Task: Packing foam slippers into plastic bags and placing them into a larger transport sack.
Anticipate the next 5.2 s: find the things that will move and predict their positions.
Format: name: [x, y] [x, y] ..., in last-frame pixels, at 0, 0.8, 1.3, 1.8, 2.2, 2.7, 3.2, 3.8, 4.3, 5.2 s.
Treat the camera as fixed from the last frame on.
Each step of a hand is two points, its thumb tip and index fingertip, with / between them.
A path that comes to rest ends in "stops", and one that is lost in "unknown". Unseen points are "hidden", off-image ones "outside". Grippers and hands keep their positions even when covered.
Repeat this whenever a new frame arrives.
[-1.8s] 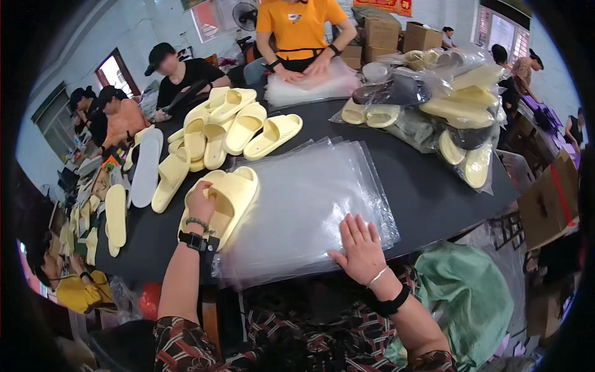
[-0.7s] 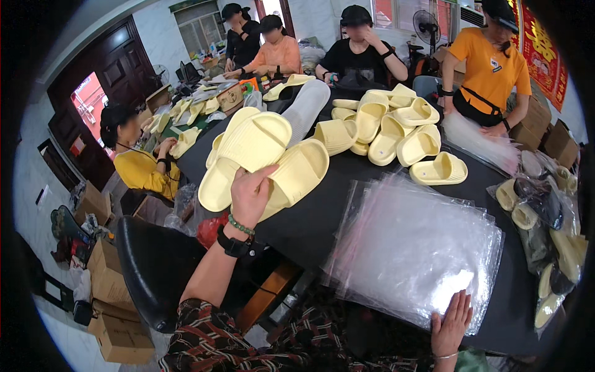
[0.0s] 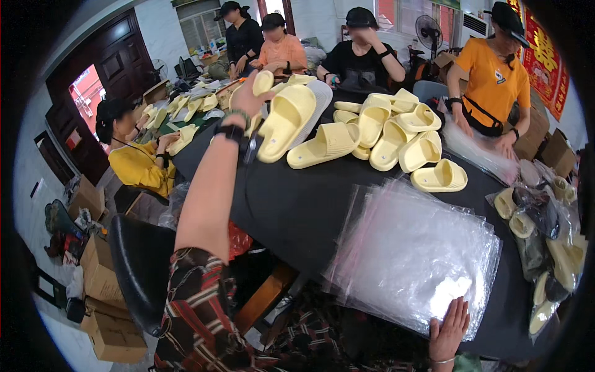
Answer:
pair of yellow foam slippers: [277, 116] [276, 137] stops
stack of clear plastic bags: [416, 256] [416, 256] [417, 255] [416, 254] [417, 254] [423, 259] [434, 259] [443, 265] [443, 265] [430, 261]
left hand: [267, 91]/[257, 73] [398, 330]/[421, 297] [396, 327]/[417, 293] [397, 326]/[414, 293] [397, 327]/[413, 296] [399, 325]/[418, 293] [402, 327]/[417, 296] [402, 317]/[419, 285] [403, 313]/[419, 278] [405, 318]/[423, 289]
right hand: [432, 319]/[456, 301] [427, 316]/[454, 298] [476, 295]/[487, 290] [462, 278]/[475, 264] [457, 272]/[473, 264] [471, 288]/[492, 277] [435, 306]/[454, 281] [433, 340]/[449, 309] [460, 314]/[463, 292] [474, 310]/[480, 311]

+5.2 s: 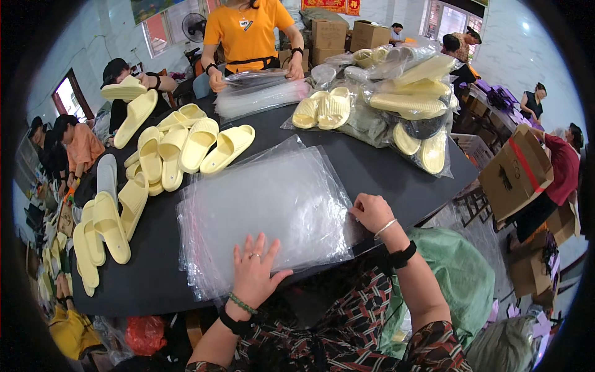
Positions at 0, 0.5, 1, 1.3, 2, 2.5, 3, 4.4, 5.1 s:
pair of white foam slippers: hidden hidden hidden hidden [406, 302] [417, 297] [464, 287] [234, 226] [237, 224]
clear plastic slipper bag: hidden hidden hidden hidden [404, 303] [414, 299] [456, 303] [252, 225] [257, 227]
left hand: [288, 273]/[275, 242] [289, 272]/[285, 243] [289, 270]/[283, 246] [281, 262]/[277, 241] [259, 258]/[257, 236] [269, 257]/[268, 236] [273, 258]/[270, 236] [284, 260]/[276, 238] [303, 265]/[295, 237]
right hand: [351, 212]/[358, 207] [350, 221]/[352, 219] [329, 233]/[327, 208] [332, 244]/[330, 216] [397, 308]/[404, 319] [414, 304]/[412, 304] [487, 303]/[487, 290] [315, 213]/[318, 193] [320, 217]/[322, 194]

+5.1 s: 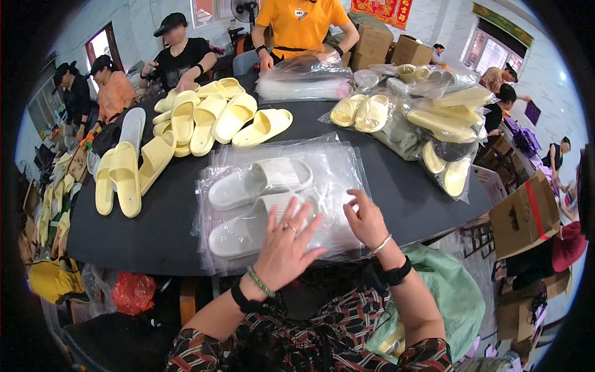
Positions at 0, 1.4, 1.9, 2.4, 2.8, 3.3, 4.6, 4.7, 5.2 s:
pair of white foam slippers: [263, 206] [263, 206] [263, 206] [263, 206] [263, 206] [263, 206] [271, 200] [284, 192] [287, 193]
clear plastic slipper bag: [286, 206] [288, 204] [276, 203] [263, 206] [263, 206] [268, 198] [275, 196] [287, 190] [288, 191]
left hand: [320, 253]/[320, 224] [312, 246]/[316, 214] [295, 242]/[314, 221] [280, 246]/[292, 224] [275, 247]/[275, 220] [217, 213]/[219, 208] [281, 207]/[288, 178] [287, 205]/[293, 179] [294, 189]/[297, 180]
right hand: [343, 212]/[350, 190] [367, 229]/[369, 223] [365, 203]/[370, 187] [336, 206]/[334, 160] [357, 215]/[351, 160] [356, 232]/[346, 181] unknown

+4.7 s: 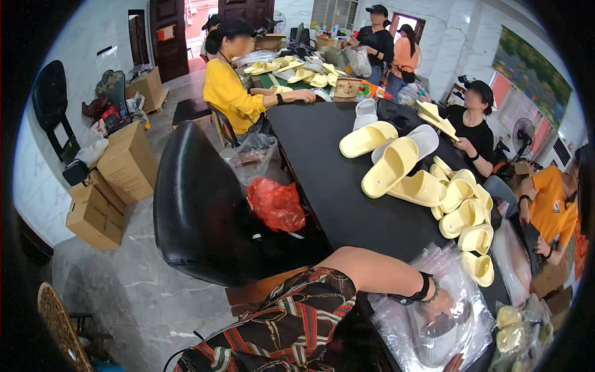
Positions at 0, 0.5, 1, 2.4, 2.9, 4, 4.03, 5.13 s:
pair of white foam slippers: [441, 320] [438, 320] [430, 305] [497, 286] [441, 338] [402, 310] [402, 306] [322, 114]
clear plastic slipper bag: [437, 317] [434, 317] [433, 313] [444, 327] stops
left hand: [427, 325]/[447, 317] [439, 322]/[447, 319] [433, 305]/[438, 303] [487, 275]/[490, 273] [443, 335]/[445, 337] [403, 312]/[408, 311] [402, 307]/[408, 306] [344, 165]/[341, 152]

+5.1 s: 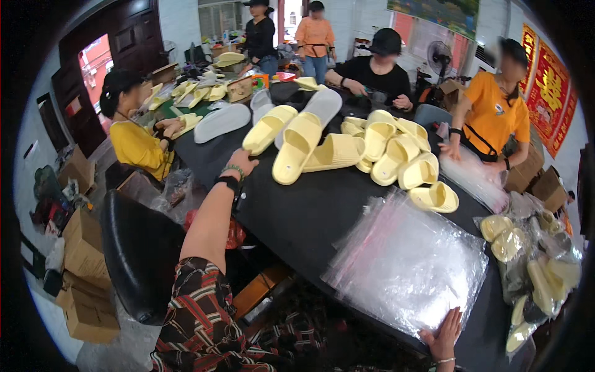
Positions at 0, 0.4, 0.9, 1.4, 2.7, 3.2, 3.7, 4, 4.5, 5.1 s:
left hand: [257, 163]/[250, 152] [333, 224]/[333, 210] [370, 332]/[396, 307] [371, 335]/[404, 304] [374, 320]/[403, 293] unknown
right hand: [419, 335]/[456, 310] [415, 327]/[451, 305] [441, 300]/[456, 297] [429, 233]/[439, 223] [413, 314]/[430, 293] [415, 309]/[432, 288] [415, 309]/[432, 289] [414, 310]/[431, 290] [411, 313]/[429, 293] [410, 318]/[428, 296]

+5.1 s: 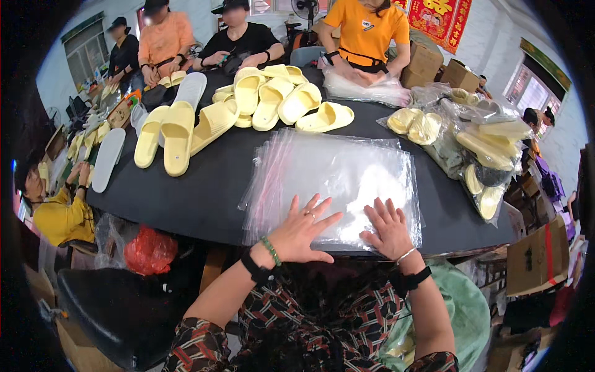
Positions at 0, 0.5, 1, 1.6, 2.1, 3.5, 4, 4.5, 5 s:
large green woven sack: [446, 314] [446, 314] [446, 314] [437, 324] [423, 330] [439, 318] hidden hidden hidden
bagged pair of yellow slippers: hidden hidden hidden [410, 347] [410, 347] [452, 357] [461, 187] [282, 188] [282, 188]
left hand: [331, 261]/[340, 213] [339, 248]/[341, 221] [352, 259]/[353, 225] [334, 253]/[351, 225] [328, 248]/[349, 223] [333, 261]/[350, 232] [352, 247]/[361, 227] [350, 245]/[361, 225] [357, 247]/[366, 224]
right hand: [363, 235]/[369, 208] [372, 230]/[380, 199] [363, 246]/[371, 221] [426, 316]/[427, 319] [416, 360]/[430, 371] [465, 300]/[463, 295] [381, 136]/[373, 131] [389, 157]/[384, 159] [345, 190]/[345, 194]

